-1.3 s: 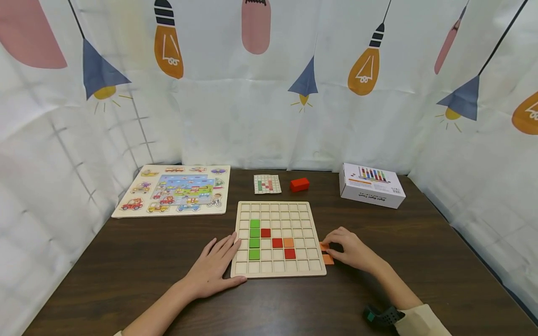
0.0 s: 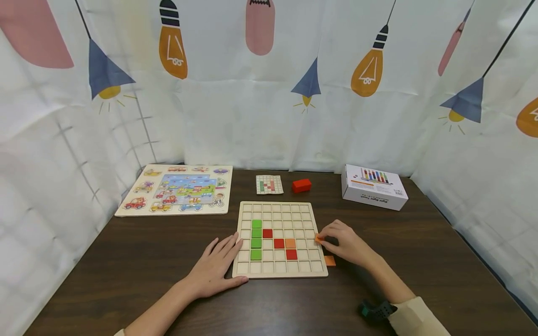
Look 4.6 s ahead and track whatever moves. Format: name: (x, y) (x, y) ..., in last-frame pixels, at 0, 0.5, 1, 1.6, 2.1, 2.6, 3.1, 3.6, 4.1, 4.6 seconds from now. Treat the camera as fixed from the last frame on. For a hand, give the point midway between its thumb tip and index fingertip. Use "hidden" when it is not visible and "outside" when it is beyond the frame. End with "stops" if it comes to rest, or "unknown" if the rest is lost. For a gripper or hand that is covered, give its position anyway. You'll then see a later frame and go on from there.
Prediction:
orange square tile: (318, 239) (304, 235) (292, 234) stops
right hand: (312, 245) (297, 241) (285, 239) (281, 240) (281, 240) (282, 240) (290, 243) (308, 248) (319, 261) (321, 267)

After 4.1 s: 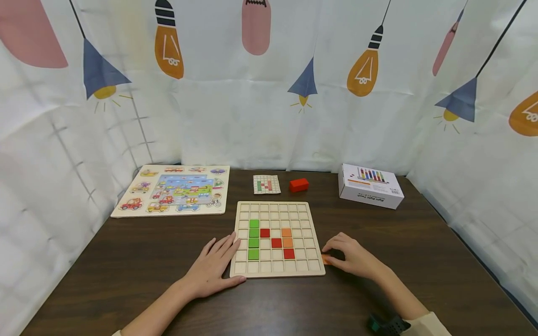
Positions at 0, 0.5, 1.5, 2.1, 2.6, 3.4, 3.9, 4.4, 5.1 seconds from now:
orange square tile: (327, 259) (327, 260) (326, 250) (314, 244) (300, 236) (287, 228) (285, 226) stops
right hand: (317, 260) (318, 266) (319, 259) (307, 251) (292, 241) (279, 233) (276, 230) stops

